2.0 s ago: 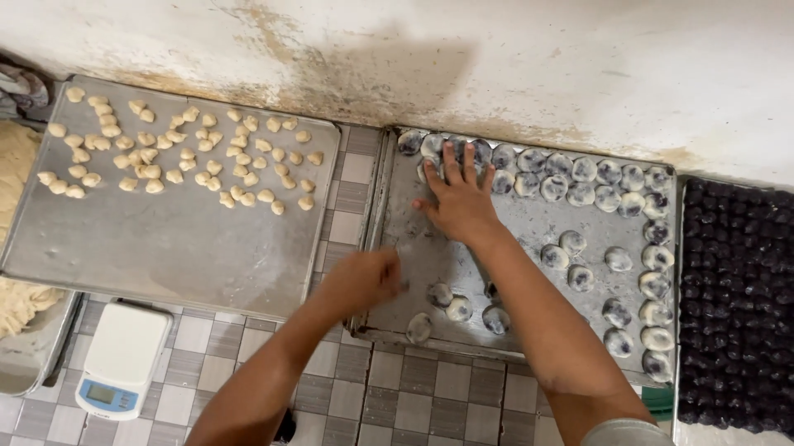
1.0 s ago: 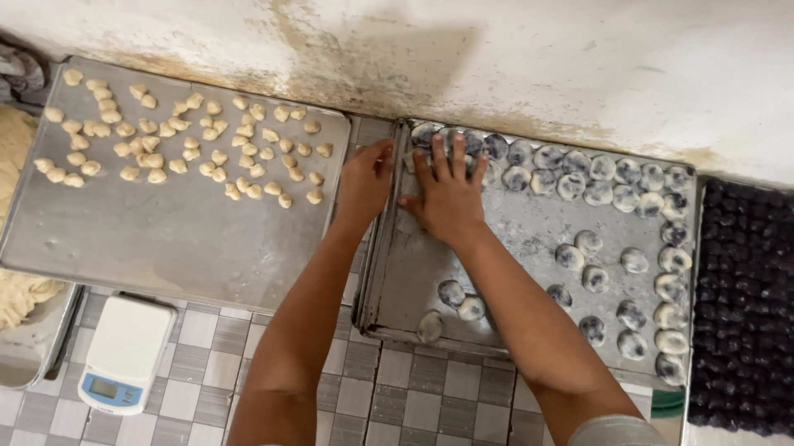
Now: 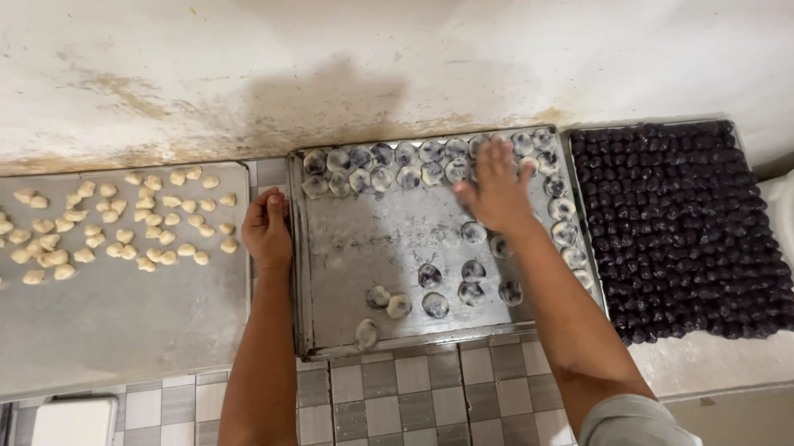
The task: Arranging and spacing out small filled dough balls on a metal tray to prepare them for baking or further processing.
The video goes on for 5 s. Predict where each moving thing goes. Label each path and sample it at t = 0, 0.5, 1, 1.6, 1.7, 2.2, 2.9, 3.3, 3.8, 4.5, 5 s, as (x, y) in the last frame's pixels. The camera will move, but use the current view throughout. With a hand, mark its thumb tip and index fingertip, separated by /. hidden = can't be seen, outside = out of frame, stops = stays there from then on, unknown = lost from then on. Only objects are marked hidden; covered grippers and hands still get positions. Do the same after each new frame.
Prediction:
right hand: (452, 183)/(482, 143) (422, 195)/(449, 154) (396, 202)/(425, 156) (358, 214)/(375, 166) (361, 213)/(379, 166) (345, 217)/(362, 170) (303, 228)/(313, 176) (294, 227)/(310, 175) (297, 208)/(315, 163) (366, 187)/(393, 147) (434, 163)/(465, 134)

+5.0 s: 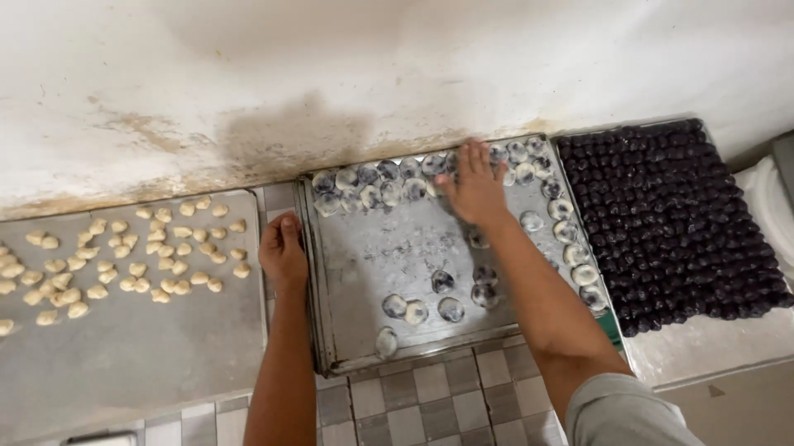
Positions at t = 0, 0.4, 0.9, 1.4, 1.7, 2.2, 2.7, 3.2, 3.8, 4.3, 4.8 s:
flattened filled dough ball: (478, 238) (478, 238) (478, 238) hidden hidden hidden hidden (494, 231) (503, 193) (511, 195) (511, 195)
flattened filled dough ball: (491, 220) (491, 220) (491, 220) (492, 222) (502, 214) (523, 192) (523, 192) (536, 192) stops
flattened filled dough ball: (509, 247) (509, 247) (509, 247) (509, 247) (509, 247) (509, 247) (509, 247) (509, 247) (509, 247) (508, 247) (467, 208)
flattened filled dough ball: (531, 222) (531, 222) (531, 222) (531, 223) (534, 213) (540, 191) hidden hidden hidden hidden hidden
left hand: (283, 218)/(291, 216) (305, 251)/(304, 241) (416, 324)/(413, 309) (498, 222)/(471, 222) (499, 221)/(494, 217) (517, 195)/(510, 189) (505, 192)/(503, 189) (468, 234)/(466, 237) (485, 197)/(482, 195) (505, 261)/(491, 251) (470, 204)/(462, 201)
right hand: (435, 177)/(462, 147) (480, 180)/(502, 145) (526, 170)/(541, 142) (524, 231)/(532, 218) (537, 225)/(535, 212) (537, 209)/(541, 177) (526, 223)/(530, 180) (504, 228)/(509, 186) (506, 228)/(508, 183) (493, 225)/(490, 196) (493, 228)/(493, 187)

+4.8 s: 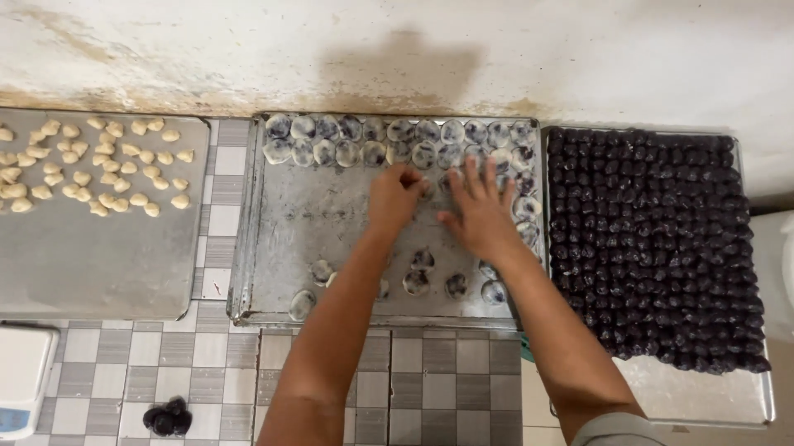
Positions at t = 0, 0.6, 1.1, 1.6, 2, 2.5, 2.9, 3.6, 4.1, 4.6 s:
flattened filled dough ball: (321, 270) (321, 270) (321, 270) (321, 270) (321, 270) (321, 270) (321, 270) (321, 270) (328, 269) (326, 173)
flattened filled dough ball: (333, 280) (333, 280) (333, 280) (333, 280) (333, 280) (333, 280) (343, 285) (339, 181) stops
flattened filled dough ball: (382, 289) (382, 289) (382, 289) (379, 289) (374, 211) (365, 178) (373, 178) stops
flattened filled dough ball: (376, 258) (382, 258) (397, 174) stops
left hand: (424, 185)/(418, 180) (379, 264)/(374, 255) (399, 171)/(399, 169) (377, 285)/(368, 264) (376, 219)/(369, 205) (364, 178)/(365, 165) (342, 290)/(344, 274) (337, 173)/(342, 168) (327, 280)/(322, 273) (321, 173)/(317, 169)
right hand: (436, 216)/(450, 172) (406, 219)/(422, 174) (401, 214)/(413, 169) (384, 221)/(394, 174) (389, 211)/(391, 170) (366, 215)/(375, 170) (356, 209)/(371, 172) (339, 216)/(343, 171) (328, 231)/(342, 178) (348, 208)/(350, 166)

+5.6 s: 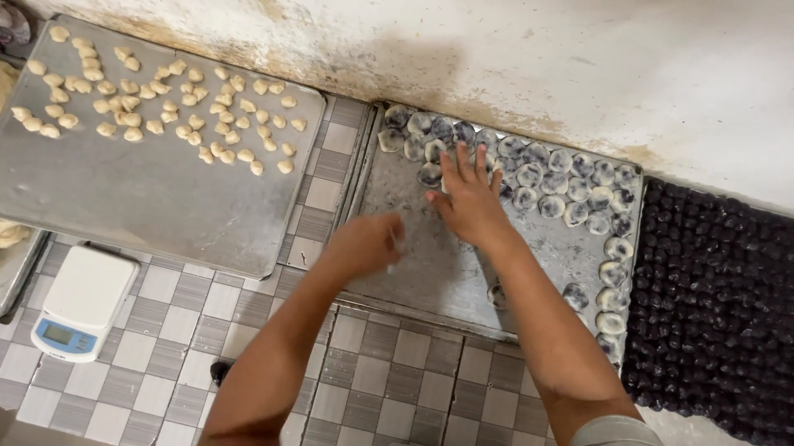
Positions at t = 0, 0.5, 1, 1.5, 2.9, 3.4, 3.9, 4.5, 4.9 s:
flattened filled dough ball: (395, 254) (405, 169) stops
flattened filled dough ball: (496, 295) (496, 295) (496, 295) (494, 287) (387, 158) stops
left hand: (398, 259)/(397, 243) (402, 159)/(403, 154) (415, 241)/(414, 227) (501, 293)/(487, 276) (389, 154)/(384, 148) (359, 149)/(360, 124) (352, 153)/(348, 137) stops
right hand: (424, 193)/(442, 155) (396, 203)/(411, 160) (466, 187)/(489, 142) (553, 317)/(582, 269) (394, 186)/(419, 141) (355, 193)/(380, 152) (390, 172)/(417, 124) (361, 180)/(395, 141) (400, 168)/(439, 137)

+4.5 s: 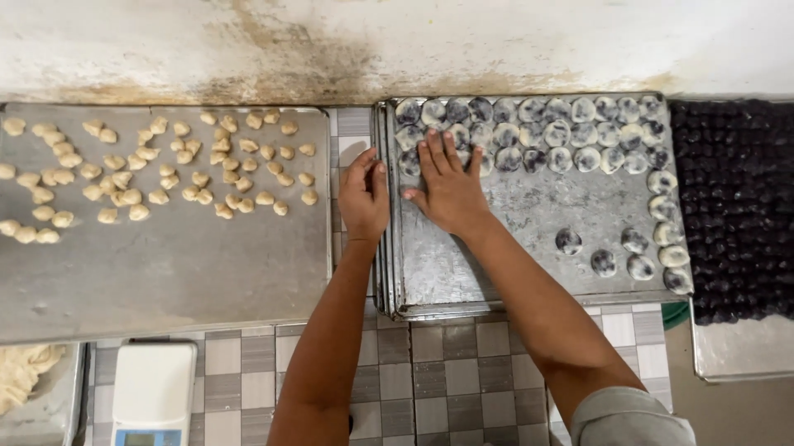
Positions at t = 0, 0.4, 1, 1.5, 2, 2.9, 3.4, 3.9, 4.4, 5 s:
flattened filled dough ball: (568, 242) (568, 242) (568, 242) (568, 242) (568, 242) (568, 242) (568, 242) (568, 242) (568, 242) (551, 235)
left hand: (376, 165)/(370, 149) (375, 165)/(371, 149) (373, 164)/(366, 151) (374, 165)/(365, 152) (372, 164)/(364, 151) (369, 162)/(362, 151) (370, 162)/(361, 150) (425, 154)/(405, 133) (577, 205)/(571, 160) (550, 241)/(538, 227)
right hand: (399, 193)/(420, 142) (433, 168)/(461, 124) (488, 174)/(514, 121) (501, 174)/(525, 120) (512, 185)/(534, 140) (552, 181)/(587, 129) (570, 177)/(608, 131) (592, 177)/(629, 133) (634, 188)/(669, 140) (629, 245)/(629, 224)

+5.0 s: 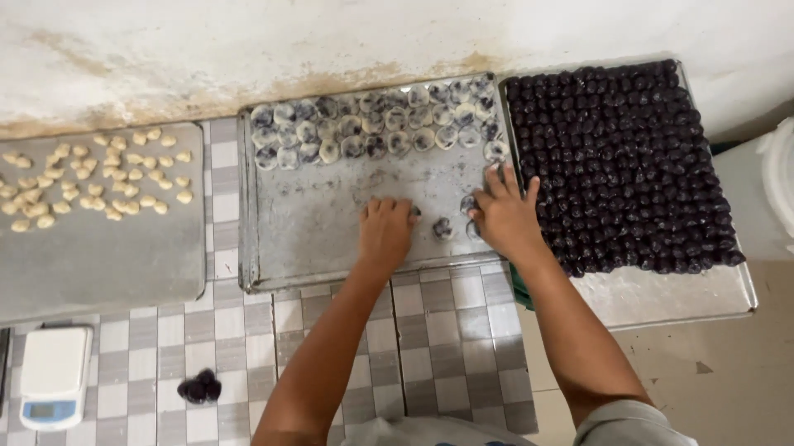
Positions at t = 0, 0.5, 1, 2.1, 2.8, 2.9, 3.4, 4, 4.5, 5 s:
flattened filled dough ball: (411, 213) (417, 219) (433, 174) (449, 159) (450, 158) (450, 158) (451, 157) hidden hidden hidden
flattened filled dough ball: (470, 204) (469, 191) (472, 157) hidden hidden hidden hidden hidden (476, 156) hidden
flattened filled dough ball: (443, 228) (443, 228) (443, 228) (444, 227) (425, 161) (422, 161) (425, 159) (425, 159) hidden hidden
flattened filled dough ball: (475, 229) (475, 229) (475, 229) (475, 229) (475, 229) (476, 229) (483, 230) (403, 163) (396, 166) hidden
left hand: (414, 219)/(406, 208) (419, 221)/(413, 213) (436, 173)/(426, 167) (444, 232)/(435, 222) (427, 160)/(420, 157) (419, 159)/(417, 154) (486, 240)/(470, 221) (406, 160)/(399, 158) (389, 167)/(390, 153) (419, 171)/(411, 140)
right hand: (469, 213)/(474, 195) (470, 204)/(468, 195) (475, 158)/(484, 144) (439, 193)/(451, 153) (429, 201)/(436, 151) (423, 201)/(426, 154) (446, 157)/(459, 118) (420, 193)/(424, 148) (401, 205)/(401, 158) (422, 180)/(433, 137)

